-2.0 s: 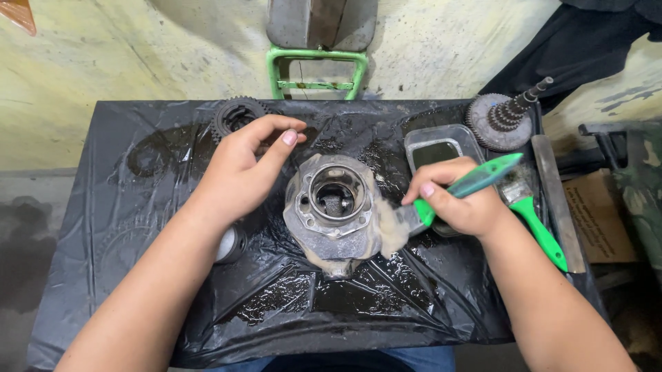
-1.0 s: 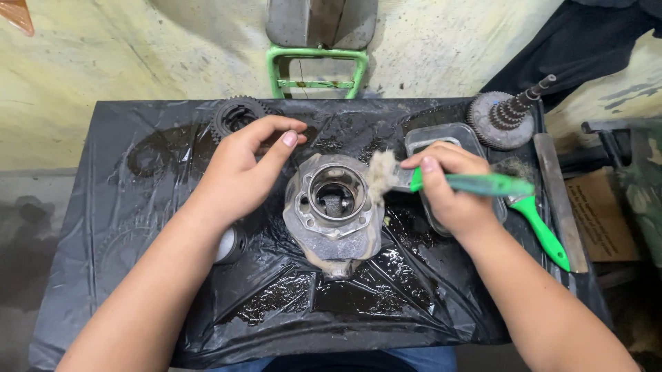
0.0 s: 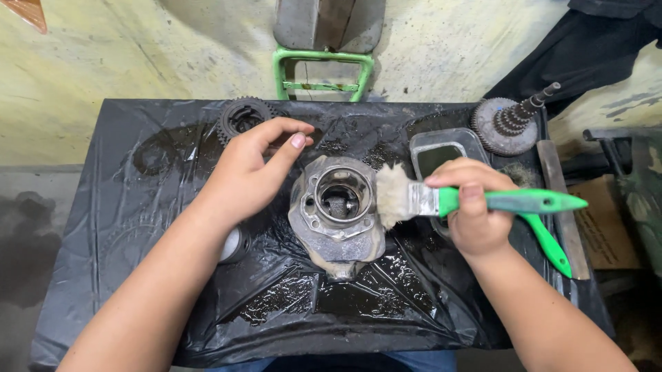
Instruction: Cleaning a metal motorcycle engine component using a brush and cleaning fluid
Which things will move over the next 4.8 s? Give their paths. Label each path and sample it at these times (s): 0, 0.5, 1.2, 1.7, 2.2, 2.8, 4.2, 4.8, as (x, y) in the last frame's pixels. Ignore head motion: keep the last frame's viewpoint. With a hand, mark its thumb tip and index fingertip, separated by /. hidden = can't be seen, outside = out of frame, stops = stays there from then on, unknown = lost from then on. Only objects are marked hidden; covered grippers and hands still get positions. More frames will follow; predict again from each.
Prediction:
green-handled paintbrush with pale bristles: (465, 200) (444, 189) (421, 201) (450, 183) (448, 200) (444, 217) (452, 205) (443, 182)
right hand: (472, 181)/(432, 187) (427, 163)/(411, 181) (408, 181)/(392, 205) (444, 158)/(418, 169) (436, 177)/(414, 187) (430, 199)/(407, 211) (444, 183)/(415, 206) (443, 160)/(410, 166)

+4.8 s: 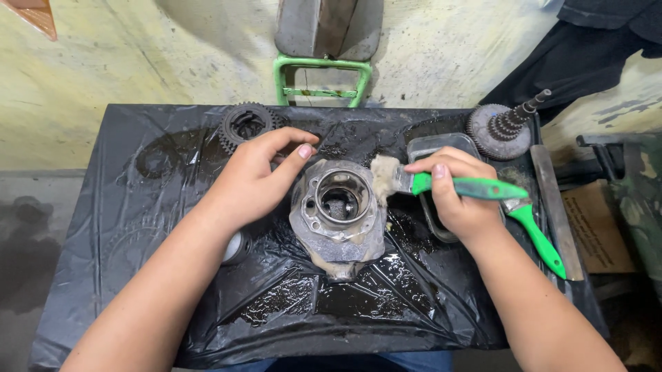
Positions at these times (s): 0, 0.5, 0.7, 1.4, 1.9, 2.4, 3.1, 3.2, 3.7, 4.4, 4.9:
green-handled paintbrush with pale bristles: (440, 184) (445, 209) (436, 201) (444, 209) (440, 194) (445, 214) (435, 194) (439, 186) (432, 181) (439, 179) (431, 181)
right hand: (439, 162)/(408, 169) (434, 185)/(408, 217) (425, 173)/(404, 207) (434, 185)/(410, 210) (436, 170)/(406, 182) (432, 190)/(409, 221) (433, 166)/(407, 194) (438, 159)/(411, 181) (430, 167)/(409, 154) (451, 175)/(432, 159) (443, 161)/(427, 166)

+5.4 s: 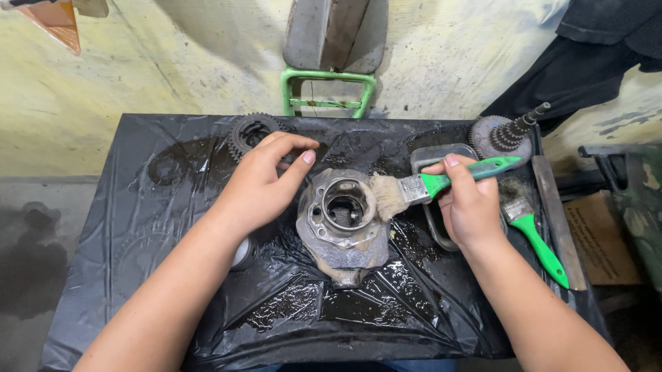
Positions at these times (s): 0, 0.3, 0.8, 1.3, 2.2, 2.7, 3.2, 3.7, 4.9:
green-handled paintbrush with pale bristles: (443, 181) (446, 177) (438, 192) (437, 188) (419, 198) (444, 183) (441, 182) (449, 188) (450, 185)
right hand: (451, 160)/(438, 169) (452, 156)/(433, 167) (495, 176)/(429, 180) (459, 166)/(425, 169) (442, 186)/(407, 185) (458, 167)/(429, 172) (454, 167)/(429, 170) (461, 179)/(443, 185) (481, 173)/(446, 178)

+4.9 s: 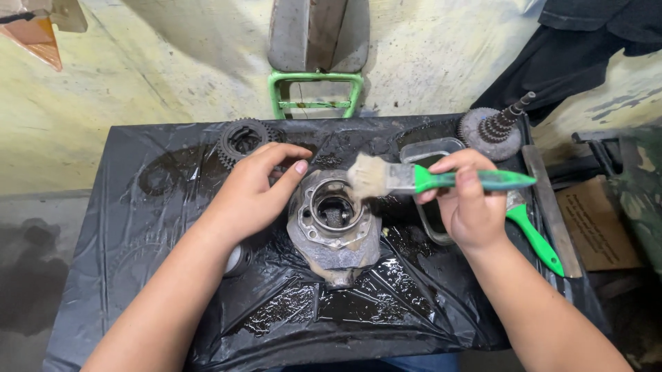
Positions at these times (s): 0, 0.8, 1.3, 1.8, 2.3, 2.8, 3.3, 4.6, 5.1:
green-handled paintbrush with pale bristles: (437, 180) (430, 183) (432, 196) (441, 180) (437, 183) (424, 203) (405, 200) (399, 180) (319, 181)
right hand: (465, 167)/(432, 173) (459, 168)/(433, 177) (455, 176)/(429, 192) (476, 158)/(448, 171) (466, 163)/(442, 174) (445, 192)/(422, 197) (430, 197)/(415, 194) (396, 169)/(394, 172) (297, 176)/(327, 176)

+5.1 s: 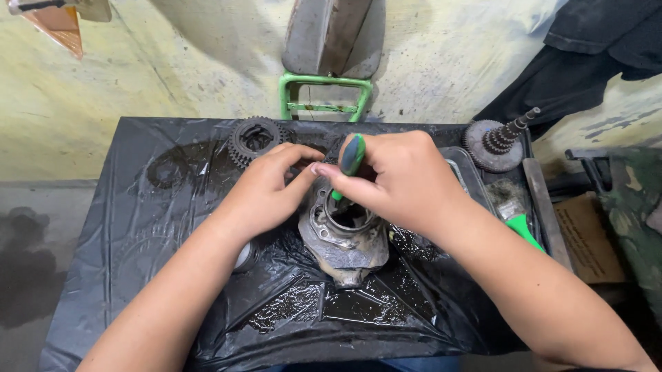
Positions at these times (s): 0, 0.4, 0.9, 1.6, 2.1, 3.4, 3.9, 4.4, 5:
green-handled paintbrush with pale bristles: (342, 181) (416, 168) (429, 176) (425, 177) (462, 157) (418, 202) (446, 175) (462, 167) (441, 199)
right hand: (322, 174)/(350, 176) (405, 136)/(421, 163) (432, 161)/(421, 171) (453, 154)/(427, 165) (494, 129)/(468, 152) (425, 186)/(413, 199) (470, 154)/(449, 169) (487, 138)/(463, 162) (467, 171)/(436, 198)

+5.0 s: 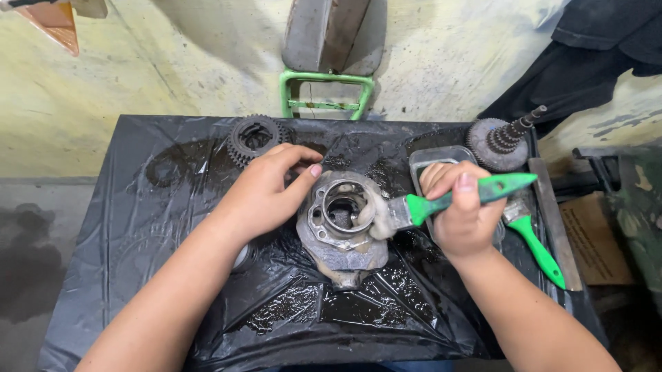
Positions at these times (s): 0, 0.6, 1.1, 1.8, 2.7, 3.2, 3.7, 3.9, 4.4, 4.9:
green-handled paintbrush with pale bristles: (440, 202) (441, 187) (446, 186) (449, 180) (449, 175) (448, 171) (443, 169) (446, 181) (435, 186) (438, 176)
left hand: (314, 168)/(320, 159) (312, 165)/(319, 154) (312, 167)/(321, 160) (314, 169)/(300, 179) (285, 144)/(295, 109) (279, 141)/(287, 114) (280, 143)/(296, 131) (271, 135)/(291, 123) (281, 139)/(297, 128) (286, 142)/(301, 132)
right hand: (466, 173)/(434, 200) (471, 153)/(443, 181) (475, 155)/(448, 181) (484, 152)/(452, 174) (482, 147)/(454, 171) (486, 143)/(455, 168) (475, 145)/(449, 165) (469, 147)/(445, 177) (456, 160)/(433, 181) (463, 149)/(438, 172)

